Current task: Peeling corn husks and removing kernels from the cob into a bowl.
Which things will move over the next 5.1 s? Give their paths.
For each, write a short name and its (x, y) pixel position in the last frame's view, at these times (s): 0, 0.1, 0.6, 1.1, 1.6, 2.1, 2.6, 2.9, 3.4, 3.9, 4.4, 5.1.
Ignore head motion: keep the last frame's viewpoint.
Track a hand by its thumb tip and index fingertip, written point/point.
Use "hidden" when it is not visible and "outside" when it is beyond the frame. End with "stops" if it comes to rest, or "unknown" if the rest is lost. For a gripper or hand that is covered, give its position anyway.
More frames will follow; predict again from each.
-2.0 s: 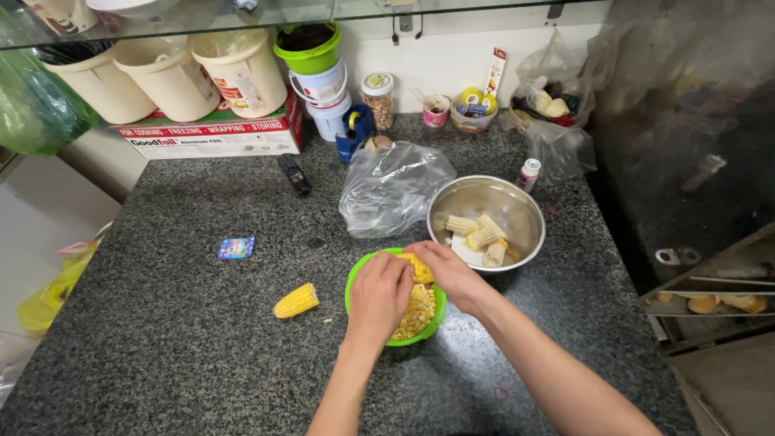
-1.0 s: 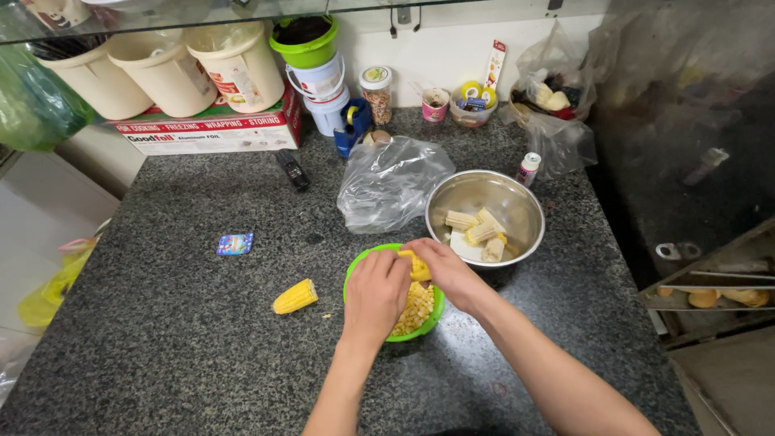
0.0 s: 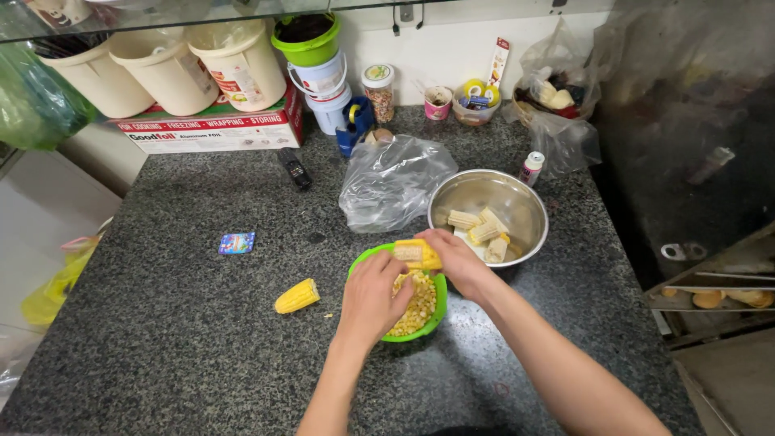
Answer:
left hand: (411, 280)/(404, 276) (415, 279)/(406, 272) (414, 269)/(413, 269) (422, 278)/(410, 261) (416, 275)/(411, 277) (414, 267)/(409, 268) (416, 273)/(416, 273) (414, 271)/(409, 264) (416, 269)/(415, 265) (408, 283)/(401, 280) (426, 279)/(420, 274) (420, 277)/(409, 269)
right hand: (424, 230)/(416, 236) (424, 232)/(415, 238) (419, 241)/(408, 249) (420, 233)/(408, 241) (421, 237)/(410, 243) (417, 242)/(404, 243) (421, 241)/(405, 245) (423, 245)/(410, 242) (414, 249)/(402, 251) (420, 236)/(407, 240) stops

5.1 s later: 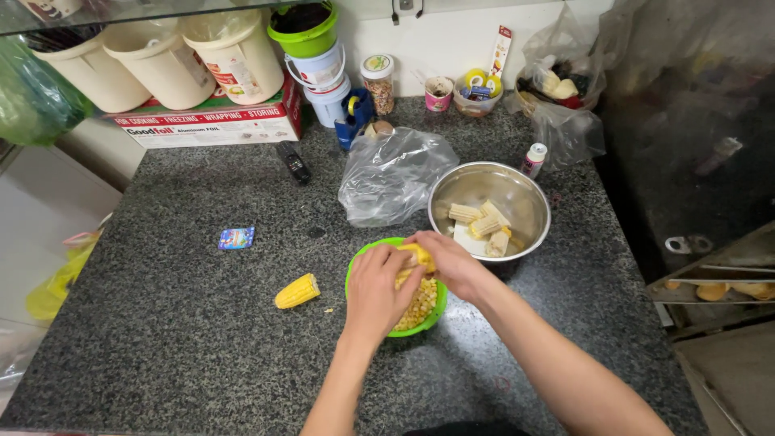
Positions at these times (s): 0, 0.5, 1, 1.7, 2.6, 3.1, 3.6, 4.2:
left hand: (421, 270)/(409, 263) (414, 268)/(412, 267) (419, 265)/(415, 262) (406, 279)/(404, 277) (417, 273)/(409, 269) (417, 264)/(412, 264) (417, 270)/(412, 271) (425, 280)/(419, 268)

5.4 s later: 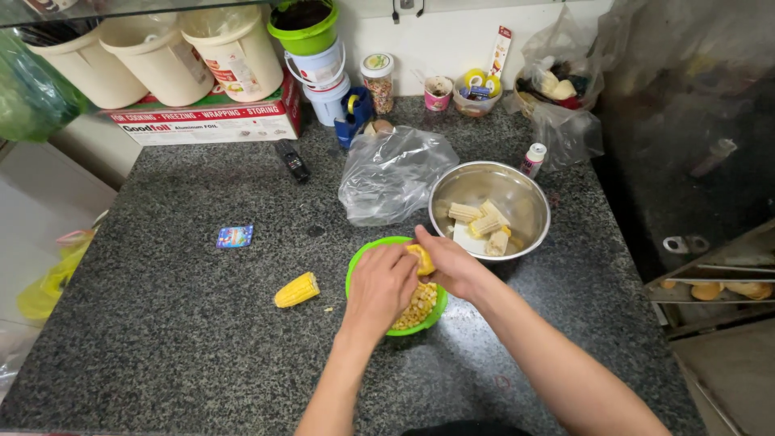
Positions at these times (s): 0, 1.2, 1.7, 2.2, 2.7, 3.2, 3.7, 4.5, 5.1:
partly shelled yellow corn cob piece: (419, 258) (415, 256) (416, 260) (412, 257) (414, 263) (414, 258) (416, 262) (408, 257) (396, 256)
left hand: (418, 269)/(416, 264) (423, 264)/(411, 261) (413, 263)/(408, 264) (413, 277)/(408, 268) (411, 266)/(407, 264) (417, 276)/(406, 266) (416, 273)/(412, 267) (404, 279)/(401, 277) (402, 282)/(395, 289)
right hand: (415, 224)/(407, 244) (420, 234)/(405, 234) (409, 242)/(396, 243) (419, 231)/(404, 237) (407, 237)/(397, 246) (423, 230)/(409, 240) (407, 241)/(403, 250) (414, 250)/(405, 232) (401, 264)/(399, 233)

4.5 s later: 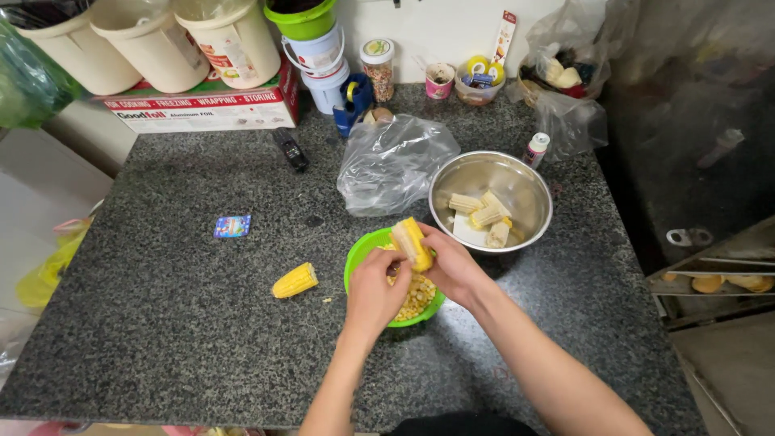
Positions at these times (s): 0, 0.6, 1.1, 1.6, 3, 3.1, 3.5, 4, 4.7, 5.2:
partly shelled yellow corn cob piece: (412, 245) (399, 243) (403, 244) (408, 241) (409, 244) (409, 244) (412, 241) (409, 240) (414, 227) (415, 224)
left hand: (407, 267)/(405, 264) (405, 270)/(398, 277) (408, 268)/(402, 269) (396, 262)/(401, 259) (424, 262)/(417, 256) (424, 263)/(417, 255) (426, 259)/(421, 255) (416, 257)/(415, 253) stops
right hand: (417, 237)/(408, 220) (405, 251)/(402, 221) (414, 245)/(409, 220) (419, 231)/(408, 220) (417, 235)/(399, 228) (418, 234)/(400, 228) (422, 232)/(404, 220) (423, 233)/(406, 217) (426, 230)/(423, 202) (428, 228)/(425, 200)

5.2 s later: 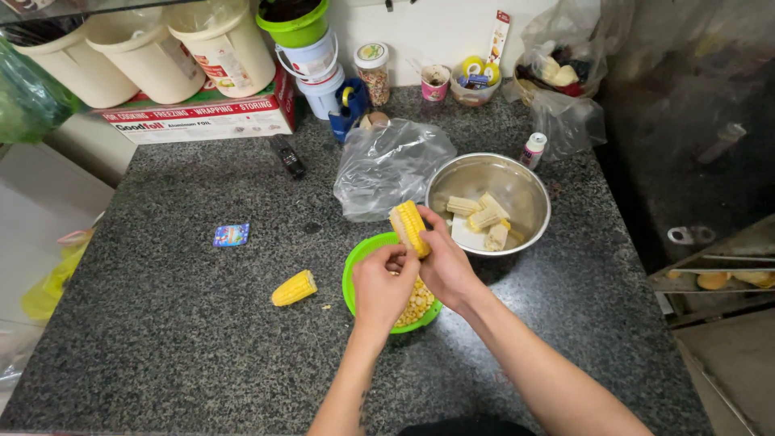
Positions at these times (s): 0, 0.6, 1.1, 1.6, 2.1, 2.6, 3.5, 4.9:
partly shelled yellow corn cob piece: (409, 229) (412, 229) (411, 229) (414, 233) (409, 243) (415, 252) (426, 232) (420, 225)
left hand: (413, 260)/(408, 255) (412, 254)/(409, 252) (412, 259)/(409, 257) (402, 263)/(400, 261) (422, 267)/(413, 250) (423, 272)/(412, 256) (403, 273)/(400, 273) (413, 265)/(411, 266)
right hand: (422, 232)/(419, 204) (427, 231)/(422, 202) (425, 233)/(420, 204) (433, 223)/(423, 210) (424, 223)/(409, 228) (413, 233)/(405, 242) (424, 224)/(418, 218) (428, 216)/(400, 224)

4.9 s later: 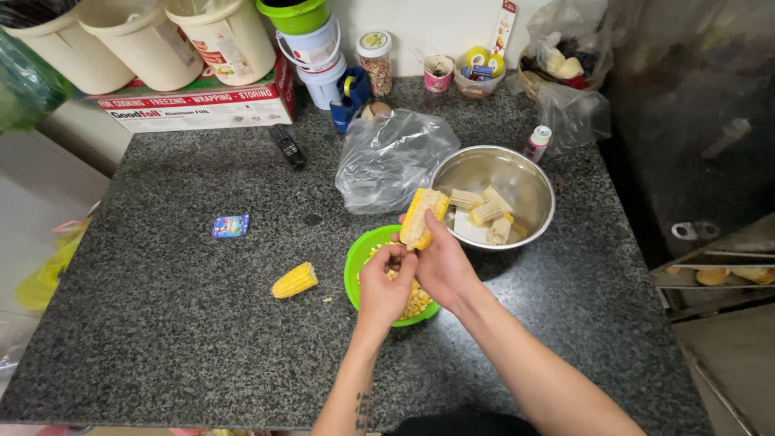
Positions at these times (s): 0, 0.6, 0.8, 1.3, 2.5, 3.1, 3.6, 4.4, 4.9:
partly shelled yellow corn cob piece: (423, 218) (421, 226) (427, 228) (417, 249) (424, 244) (416, 252) (417, 252) (426, 244) (415, 242)
left hand: (415, 258)/(413, 259) (404, 258)/(412, 263) (403, 264)/(408, 261) (417, 229)/(403, 248) (398, 261)/(404, 252) (410, 240)/(408, 255) (403, 242)/(398, 254) (396, 267)/(398, 256) (401, 257)/(400, 255)
right hand: (431, 209)/(402, 217) (432, 218)/(418, 213) (450, 212)/(418, 215) (424, 233)/(414, 217) (398, 262)/(416, 234) (423, 234)/(408, 228) (416, 229)/(409, 230) (409, 263)/(415, 241) (406, 265)/(422, 224)

